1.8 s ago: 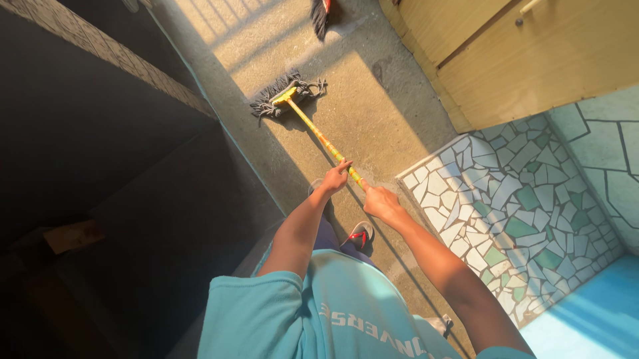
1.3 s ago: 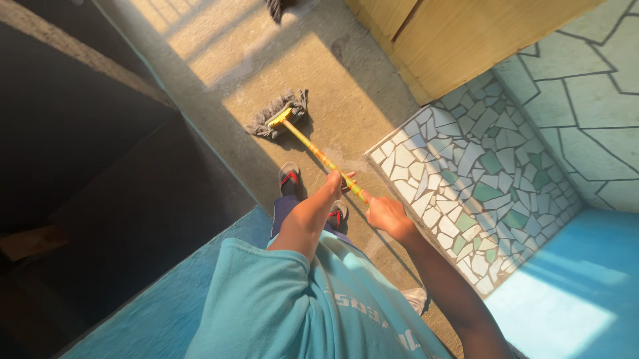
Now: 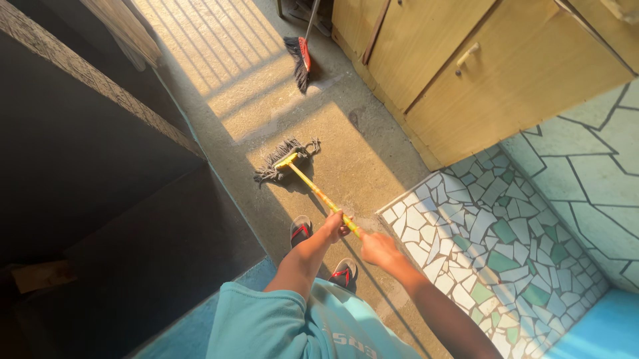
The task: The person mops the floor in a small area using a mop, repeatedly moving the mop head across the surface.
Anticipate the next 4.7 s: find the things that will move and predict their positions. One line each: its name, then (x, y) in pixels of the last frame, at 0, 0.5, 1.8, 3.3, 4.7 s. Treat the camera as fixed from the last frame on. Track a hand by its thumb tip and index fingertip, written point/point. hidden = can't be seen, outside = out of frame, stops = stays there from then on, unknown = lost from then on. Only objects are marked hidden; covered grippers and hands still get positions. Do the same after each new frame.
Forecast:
yellow-handled string mop: (310, 184) (322, 189) (322, 193) (364, 200) (289, 153)
left hand: (343, 206)/(342, 206) (356, 214)/(360, 221) (368, 223)/(369, 228) (398, 240)/(393, 241) (323, 190)/(309, 183)
right hand: (366, 246)/(360, 230) (375, 254)/(373, 238) (392, 260)/(388, 242) (417, 270)/(421, 271) (330, 218)/(327, 202)

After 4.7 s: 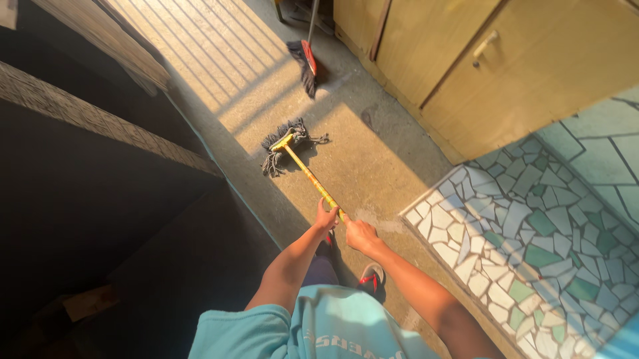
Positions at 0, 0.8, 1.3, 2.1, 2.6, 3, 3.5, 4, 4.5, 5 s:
yellow-handled string mop: (304, 169) (300, 169) (292, 164) (379, 197) (320, 152) (301, 138) (324, 186) (295, 176) (226, 167) (274, 183)
left hand: (341, 204)/(326, 196) (349, 207)/(346, 202) (326, 198)/(326, 195) (407, 231)/(408, 236) (348, 184)/(348, 187) (314, 163)/(320, 166) (352, 216)/(360, 220) (317, 202)/(329, 204) (253, 183)/(264, 181) (303, 200)/(313, 200)
right hand: (350, 232)/(346, 215) (360, 237)/(351, 218) (335, 232)/(330, 210) (419, 277)/(413, 253) (354, 220)/(348, 201) (326, 200)/(323, 181) (378, 259)/(369, 236) (340, 242)/(334, 222) (274, 208)/(264, 195) (332, 235)/(324, 217)

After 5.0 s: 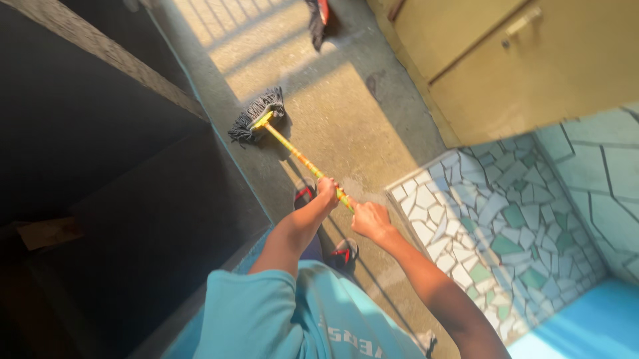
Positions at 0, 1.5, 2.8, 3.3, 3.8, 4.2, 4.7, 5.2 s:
yellow-handled string mop: (296, 153) (318, 157) (373, 181) (336, 137) (341, 137) (342, 199) (329, 205) (278, 167)
left hand: (320, 174)/(331, 176) (342, 186)/(355, 191) (386, 205)/(394, 211) (343, 172)/(353, 179) (351, 172)/(362, 178) (358, 224)/(369, 228) (354, 227)/(366, 230) (302, 185)/(315, 187)
right hand: (358, 217)/(349, 197) (374, 240)/(366, 214) (408, 273)/(411, 250) (355, 226)/(358, 200) (371, 230)/(370, 200) (389, 286)/(379, 256) (393, 286)/(382, 261) (336, 232)/(326, 213)

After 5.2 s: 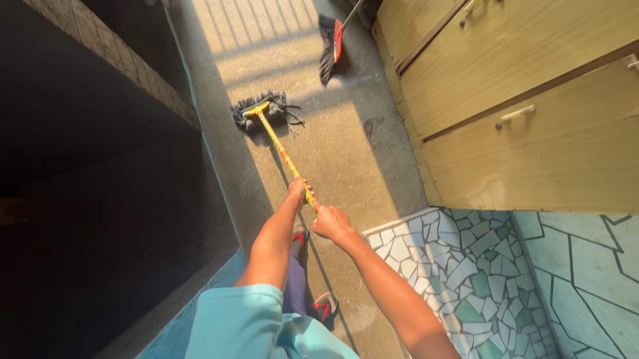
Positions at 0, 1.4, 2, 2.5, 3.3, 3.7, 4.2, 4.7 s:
yellow-handled string mop: (280, 149) (318, 246) (250, 128) (257, 138) (371, 240) (420, 299) (423, 283) (390, 202)
left hand: (296, 174)/(308, 180) (354, 270)/(353, 277) (275, 161)/(265, 152) (283, 175)/(273, 167) (377, 274)/(375, 283) (407, 330)/(403, 328) (411, 316)/(408, 302) (384, 238)/(378, 217)
right hand: (320, 224)/(315, 204) (365, 327)/(367, 309) (282, 201)/(282, 192) (289, 214)/(290, 199) (367, 326)/(375, 315) outside outside (370, 285)/(379, 271)

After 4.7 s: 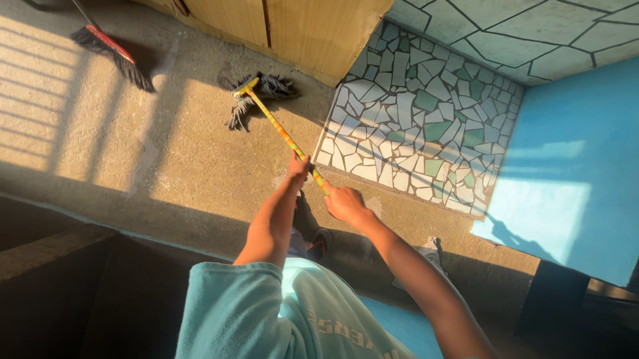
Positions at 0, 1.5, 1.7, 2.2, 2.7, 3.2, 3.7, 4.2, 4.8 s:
yellow-handled string mop: (280, 129) (284, 158) (264, 145) (284, 114) (243, 103) (260, 133) (280, 150) (233, 112) (223, 160)
left hand: (311, 153)/(293, 143) (314, 172)/(304, 171) (292, 156)/(300, 161) (311, 134)/(305, 132) (272, 126)/(269, 124) (293, 152)/(291, 153) (321, 171)/(324, 173) (276, 131)/(281, 133) (265, 166)/(274, 160)
right hand: (327, 198)/(324, 182) (343, 207)/(346, 200) (322, 194)/(326, 187) (334, 182)/(337, 172) (302, 171)/(301, 163) (323, 191)/(322, 179) (345, 206)/(338, 188) (305, 160)/(290, 146) (309, 185)/(294, 176)

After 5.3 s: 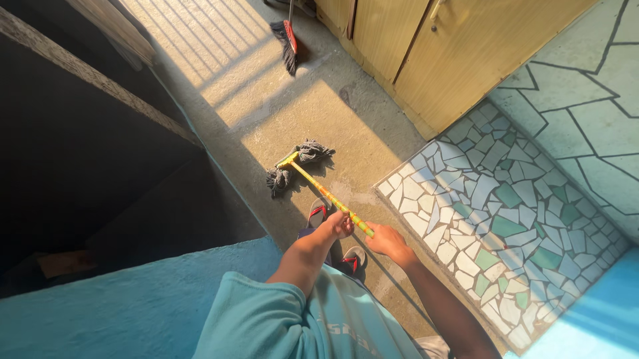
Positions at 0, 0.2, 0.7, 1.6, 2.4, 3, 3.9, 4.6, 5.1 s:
yellow-handled string mop: (318, 185) (310, 186) (269, 150) (323, 167) (288, 145) (227, 117) (309, 143) (292, 143) (289, 141)
left hand: (351, 207)/(357, 212) (344, 207)/(347, 211) (300, 177)/(303, 177) (350, 190)/(353, 189) (316, 169)/(316, 175) (262, 139)/(266, 143) (341, 169)/(337, 173) (332, 167)/(330, 174) (333, 166)/(333, 174)
right hand: (369, 239)/(363, 223) (357, 234)/(355, 222) (310, 193)/(312, 187) (369, 211)/(371, 208) (320, 194)/(326, 190) (272, 168)/(276, 161) (348, 194)/(357, 188) (340, 194)/(343, 186) (342, 190)/(345, 179)

